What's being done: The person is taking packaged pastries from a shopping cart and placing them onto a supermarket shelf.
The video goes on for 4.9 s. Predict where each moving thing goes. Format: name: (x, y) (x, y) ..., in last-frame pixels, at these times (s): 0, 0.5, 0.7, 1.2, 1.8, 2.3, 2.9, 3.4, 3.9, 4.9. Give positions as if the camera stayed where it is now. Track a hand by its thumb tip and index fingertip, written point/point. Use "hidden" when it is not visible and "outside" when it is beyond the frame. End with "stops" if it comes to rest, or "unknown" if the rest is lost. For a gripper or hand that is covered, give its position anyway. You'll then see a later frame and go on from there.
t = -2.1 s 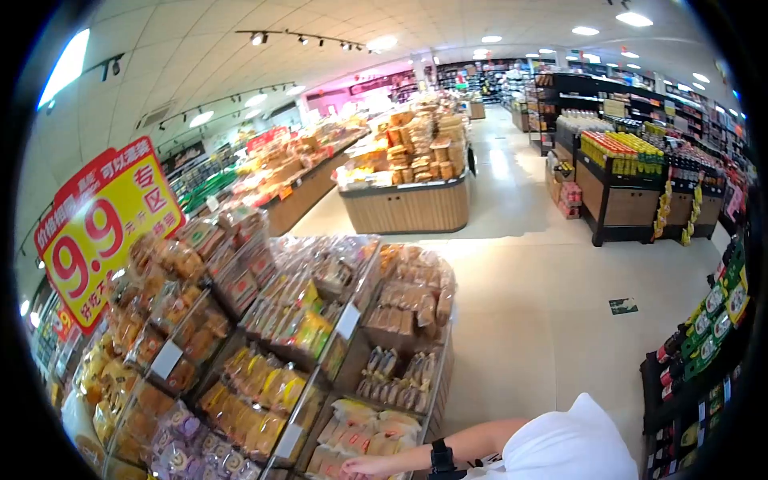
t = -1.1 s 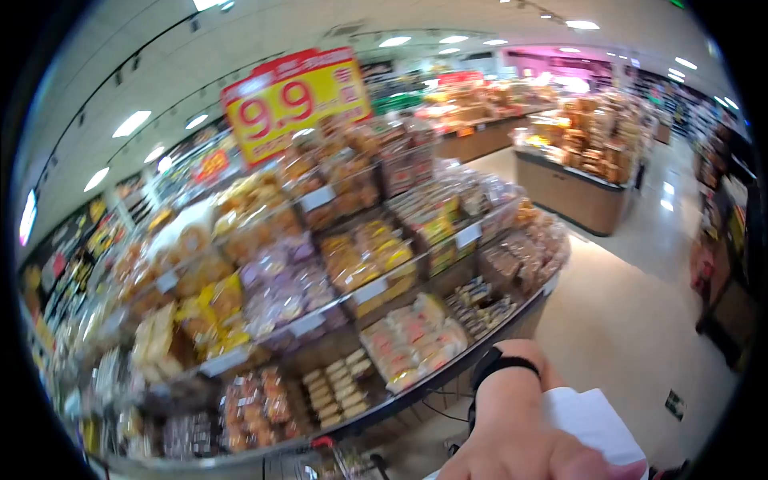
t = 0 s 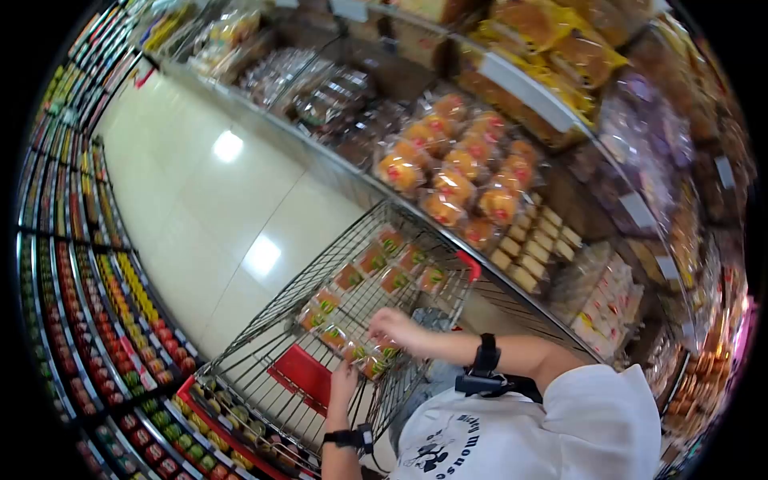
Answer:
wrapped square cake with green label: (395, 280) (395, 280) (392, 280) (388, 291) (340, 331) outside outside (555, 426) (579, 265) (552, 270)
left hand: (356, 368)/(354, 361) (377, 318)/(376, 314) (381, 308)/(378, 304) (382, 299)/(380, 298) (332, 347)/(313, 337) outside outside (542, 437)/(527, 437) (565, 262)/(562, 264) (563, 255)/(558, 257)
right hand: (373, 327)/(371, 326) (397, 279)/(403, 270) (399, 278)/(405, 267) (390, 282)/(398, 288) (345, 313)/(347, 319) outside outside (578, 430)/(571, 431) (596, 279)/(593, 282) (555, 271)/(556, 277)

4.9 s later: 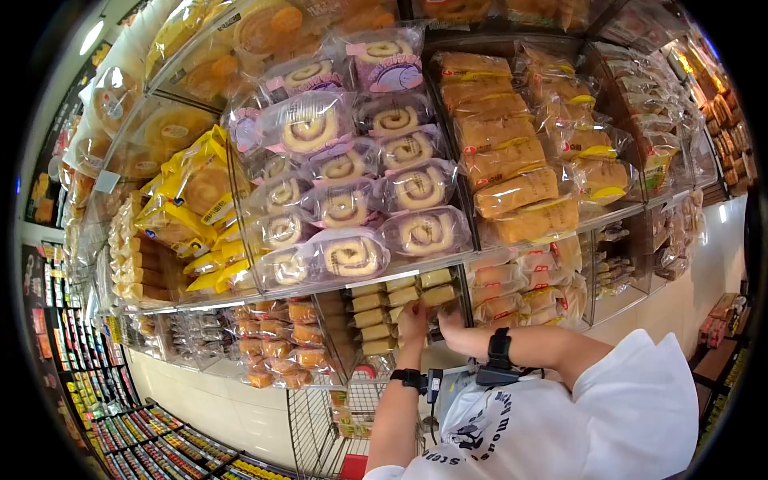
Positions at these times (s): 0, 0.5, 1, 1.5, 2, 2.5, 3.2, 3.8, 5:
wrapped square cake with green label: (430, 316) (431, 309) (434, 292) stops
wrapped square cake with green label: (400, 417) (400, 417) (400, 417) (400, 417) (400, 417) (398, 418) (395, 413) outside outside
left hand: (421, 304)/(420, 307) (415, 321)/(415, 310) (366, 424)/(366, 417) outside/(375, 479) outside/(369, 477) (384, 440)/(388, 437) (384, 430)/(385, 425) outside outside
right hand: (438, 308)/(451, 302) (438, 291)/(436, 295) (436, 288)/(434, 291) (378, 380)/(376, 376) (361, 426)/(364, 411) (381, 418)/(386, 402) (379, 414)/(384, 407) (331, 477)/(333, 479) outside

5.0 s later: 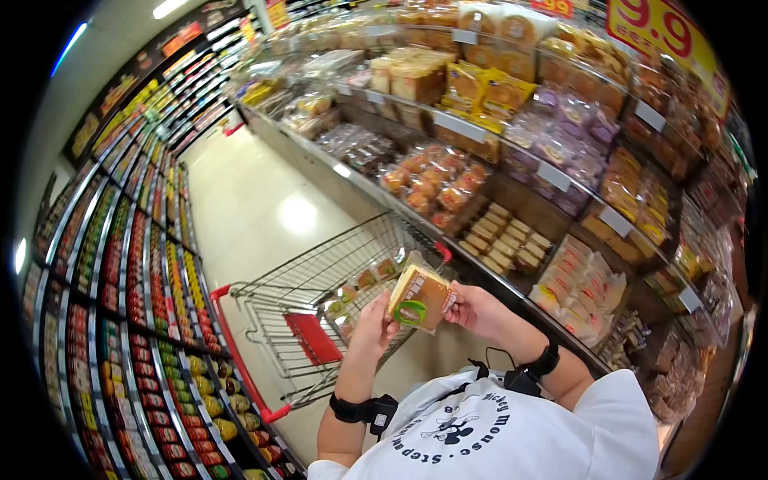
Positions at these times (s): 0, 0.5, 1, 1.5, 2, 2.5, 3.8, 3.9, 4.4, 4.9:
wrapped square cake with green label: (420, 296) (550, 270) (543, 252) (526, 234) (520, 256) (524, 250) (531, 231) (534, 231) (524, 255) (523, 266)
left hand: (384, 292)/(391, 302) (523, 278)/(527, 285) (512, 244)/(514, 251) (515, 227)/(511, 227) (509, 240)/(508, 245) (511, 242)/(506, 244) (519, 245)/(520, 251) (517, 243)/(517, 249) (519, 250)/(515, 250) (516, 254)/(512, 256)
right hand: (457, 282)/(445, 299) (576, 251)/(579, 268) (569, 242)/(567, 256) (538, 234)/(536, 240) (529, 262)/(526, 267) (533, 243)/(538, 258) (532, 235)/(542, 234) (534, 236)/(543, 231) (527, 262)/(535, 255) (526, 269)/(521, 274)

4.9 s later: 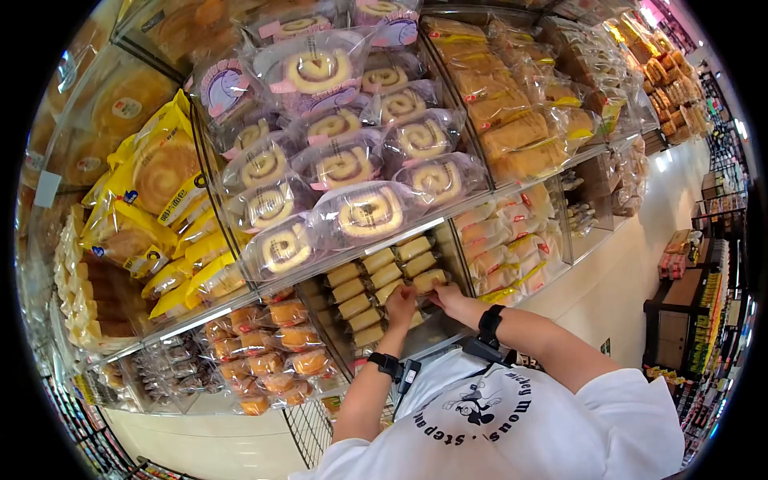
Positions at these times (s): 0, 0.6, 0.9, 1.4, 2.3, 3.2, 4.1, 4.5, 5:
wrapped square cake with green label: hidden hidden hidden hidden hidden (391, 426) (391, 426) (390, 427) (380, 460)
left hand: (413, 289)/(410, 291) (414, 289)/(410, 288) (402, 313)/(400, 309) (426, 429)/(426, 422) (432, 479)/(432, 473) outside (393, 451)/(394, 447) (395, 449)/(395, 444) (383, 471)/(385, 463)
right hand: (433, 278)/(432, 285) (426, 282)/(425, 282) (434, 297)/(428, 299) (713, 260)/(710, 258) (569, 334)/(569, 334) outside (385, 425)/(385, 418) (382, 424)/(384, 419) (368, 455)/(370, 455)

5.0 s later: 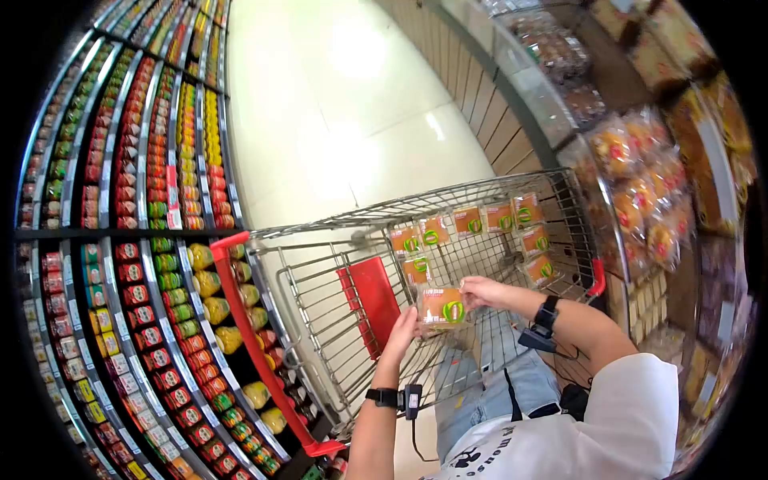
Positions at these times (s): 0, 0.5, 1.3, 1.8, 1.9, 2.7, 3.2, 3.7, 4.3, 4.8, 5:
wrapped square cake with green label: (442, 306) outside hidden (686, 424) (688, 396) (665, 337) (658, 346) (651, 350) (645, 346) stops
left hand: (413, 310)/(418, 308) outside outside (684, 395)/(686, 388) (680, 368)/(682, 361) (655, 321)/(641, 325) (640, 330)/(635, 333) (644, 330)/(641, 331) (640, 331)/(638, 329) (630, 345)/(628, 343) (609, 354)/(609, 351)
right hand: (460, 289)/(462, 293) outside unknown

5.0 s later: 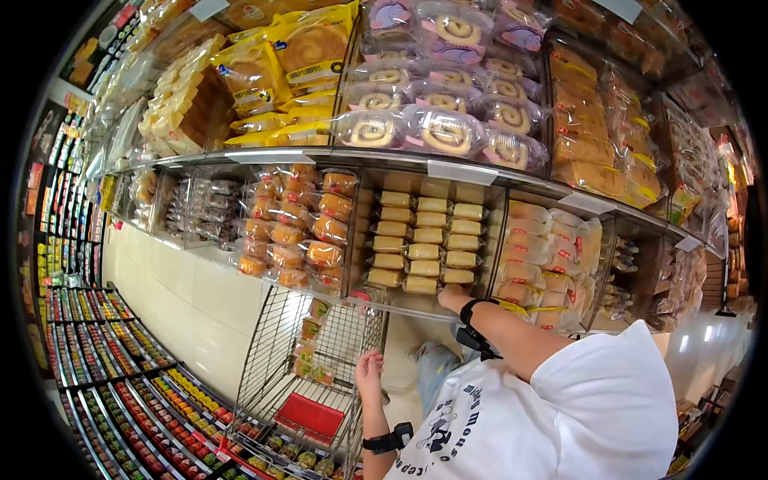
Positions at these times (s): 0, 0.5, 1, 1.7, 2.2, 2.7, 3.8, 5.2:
wrapped square cake with green label: (323, 374) (323, 374) (323, 374) (323, 374) (351, 389) (332, 383) outside (427, 288)
left hand: (373, 357)/(376, 352) (352, 397)/(356, 392) (318, 431)/(320, 426) (332, 403)/(337, 402) (350, 394)/(353, 392) (338, 392)/(333, 390) outside (427, 291)/(425, 297)
right hand: (447, 293)/(450, 299) (451, 295)/(459, 298) (390, 353)/(387, 336) (336, 387)/(345, 381) (353, 377)/(363, 377) (326, 372)/(331, 371) outside (445, 281)/(448, 281)

